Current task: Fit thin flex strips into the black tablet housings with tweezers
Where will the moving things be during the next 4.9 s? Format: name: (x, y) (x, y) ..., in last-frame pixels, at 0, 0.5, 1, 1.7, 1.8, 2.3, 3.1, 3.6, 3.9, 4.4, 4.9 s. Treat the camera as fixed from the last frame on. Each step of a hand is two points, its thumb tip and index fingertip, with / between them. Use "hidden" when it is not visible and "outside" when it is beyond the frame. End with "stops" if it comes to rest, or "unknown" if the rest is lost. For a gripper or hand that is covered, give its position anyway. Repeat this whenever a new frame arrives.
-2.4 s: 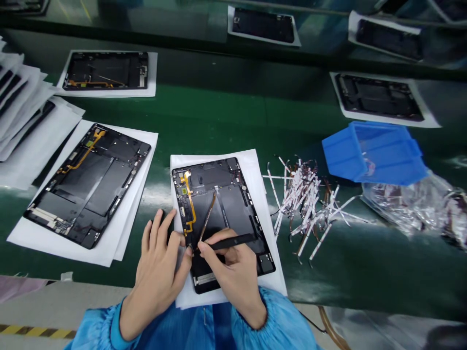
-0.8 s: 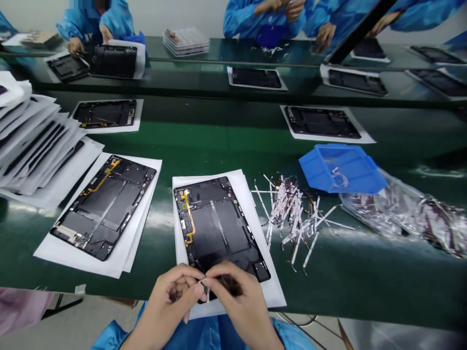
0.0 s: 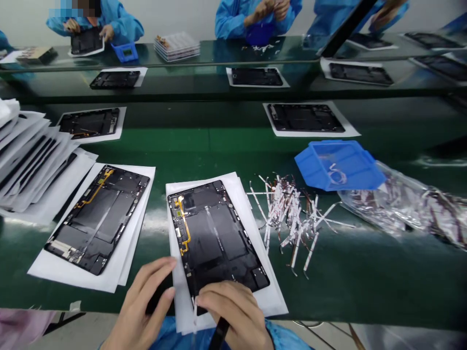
black tweezers: (219, 333) (419, 163) (213, 278) (207, 255) (209, 260) (215, 231) (216, 225) (214, 221) (210, 222) (208, 222) (215, 209)
thin copper flex strip: (196, 307) hidden hidden hidden hidden (198, 254) (200, 251) (200, 247) (200, 247) (200, 245) (200, 237)
left hand: (175, 299)/(184, 271) (192, 286)/(192, 261) (172, 302)/(177, 230) (183, 336)/(167, 234) (185, 327)/(173, 233) (177, 309)/(191, 267) (184, 285)/(194, 267) (185, 282)/(198, 262) (184, 277)/(199, 262) (185, 277)/(198, 262) (191, 253)/(200, 229)
right hand: (211, 295)/(192, 299) (410, 148)/(391, 162) (198, 266)/(187, 256) (194, 253)/(186, 240) (199, 249)/(189, 251) (201, 229)/(197, 229) (201, 222)/(199, 223) (202, 218)/(200, 219) (204, 217)/(199, 218) (204, 218)/(199, 219) (209, 209)/(207, 204)

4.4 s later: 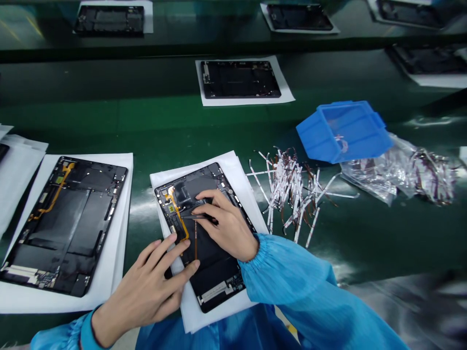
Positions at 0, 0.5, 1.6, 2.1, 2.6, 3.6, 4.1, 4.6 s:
black tweezers: (204, 217) (211, 203) (208, 203) (245, 240) hidden hidden (293, 220) (392, 125)
thin copper flex strip: (196, 240) (195, 232) (195, 239) (201, 254) stops
silver-gray flat flex strip: (209, 214) (209, 214) (209, 214) (227, 255) (249, 312) (275, 315) hidden hidden
translucent backing strip: hidden hidden hidden hidden (253, 319) (283, 324) (269, 252) (363, 139)
left hand: (185, 283)/(197, 264) (189, 254)/(195, 226) (188, 234)/(190, 207) (201, 315)/(211, 292) outside/(267, 338) outside unknown
right hand: (199, 213)/(192, 215) (204, 203)/(201, 198) (205, 204)/(198, 196) (220, 239)/(223, 244) unknown

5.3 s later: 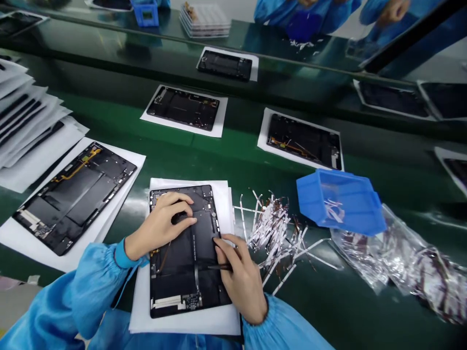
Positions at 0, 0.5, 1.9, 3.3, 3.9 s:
black tweezers: (215, 266) (213, 266) (213, 266) hidden (176, 121)
black tablet housing: (188, 250) (188, 250) (188, 250) (188, 250) (183, 236)
white protective sheet: (220, 193) (220, 193) (220, 193) (220, 193) (188, 185)
thin copper flex strip: (165, 256) (165, 256) (165, 256) (165, 256) (159, 233)
silver-gray flat flex strip: (195, 251) (191, 252) (193, 245) (193, 238) (192, 245)
left hand: (193, 217)/(190, 218) (187, 229)/(182, 233) (192, 215)/(187, 220) (177, 183)/(179, 179) (176, 187)/(174, 184)
right hand: (221, 249)/(214, 239) (221, 249)/(214, 239) (220, 249)/(213, 239) (215, 253)/(188, 232) (164, 126)/(169, 129)

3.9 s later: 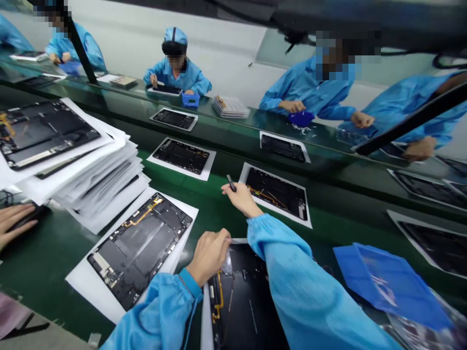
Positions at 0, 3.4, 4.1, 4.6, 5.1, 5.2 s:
black tweezers: (231, 183) outside (324, 288) (383, 336) outside outside
black tablet housing: (241, 301) (185, 178) stops
white protective sheet: (239, 241) (228, 191) stops
black tablet housing: hidden (263, 347) (252, 328) stops
left hand: (233, 243)/(228, 239) outside/(230, 310) (216, 328)/(199, 283) (220, 334)/(204, 292) outside outside
right hand: (221, 186)/(222, 187) outside (321, 296)/(323, 301) (355, 317)/outside outside outside

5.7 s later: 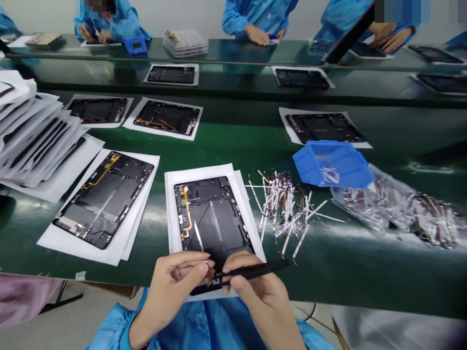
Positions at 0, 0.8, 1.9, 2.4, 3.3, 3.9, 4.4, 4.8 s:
black tweezers: (254, 270) (241, 258) (239, 254) (218, 244) (220, 243) (221, 244) (220, 244) (218, 259)
thin copper flex strip: (199, 238) (200, 235) (215, 235) (203, 225) (203, 222) (204, 219) (203, 220) (177, 259)
left hand: (208, 262)/(210, 257) (208, 260)/(209, 259) (178, 256)/(183, 260) (179, 250)/(182, 251) (180, 249)/(182, 250) (180, 248)/(182, 249) (182, 249)/(182, 250) (180, 253)/(188, 237)
right hand: (233, 273)/(227, 271) (218, 267)/(222, 262) (213, 251)/(221, 253) (197, 243)/(200, 245) (198, 241)/(201, 245) (198, 242)/(201, 244) (198, 242)/(200, 244) (195, 252)/(200, 252)

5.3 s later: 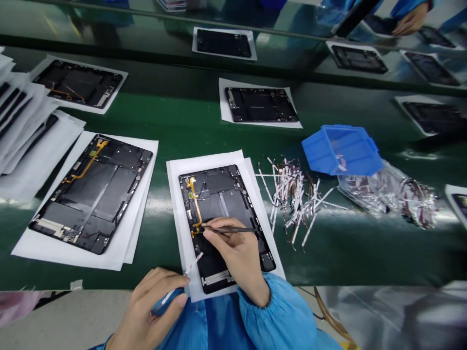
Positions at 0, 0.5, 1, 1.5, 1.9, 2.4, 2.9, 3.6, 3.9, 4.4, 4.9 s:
black tweezers: (231, 229) (231, 235) (238, 230) (205, 255) (204, 262) (235, 288) (235, 301) (399, 145) (385, 139) (231, 305) (232, 209)
thin copper flex strip: (191, 267) (188, 276) (195, 266) (193, 270) (192, 273) (211, 293) (212, 282) hidden hidden hidden (209, 232)
left hand: (180, 293)/(189, 283) (167, 315)/(189, 289) (185, 293)/(199, 286) (188, 292)/(201, 282) (185, 289)/(195, 280) (206, 280)/(210, 283) (193, 278)/(204, 267) (200, 265)/(191, 246) (198, 265)/(187, 240) (205, 277)/(177, 233) (185, 282)/(200, 253)
right hand: (206, 229)/(211, 227) (205, 231)/(209, 230) (220, 224)/(218, 225) (201, 254)/(200, 253) (209, 255)/(196, 257) (210, 279)/(210, 285) (221, 278)/(216, 285) (385, 140)/(377, 143) (376, 140)/(372, 138) (221, 270)/(206, 278) (211, 210)/(210, 207)

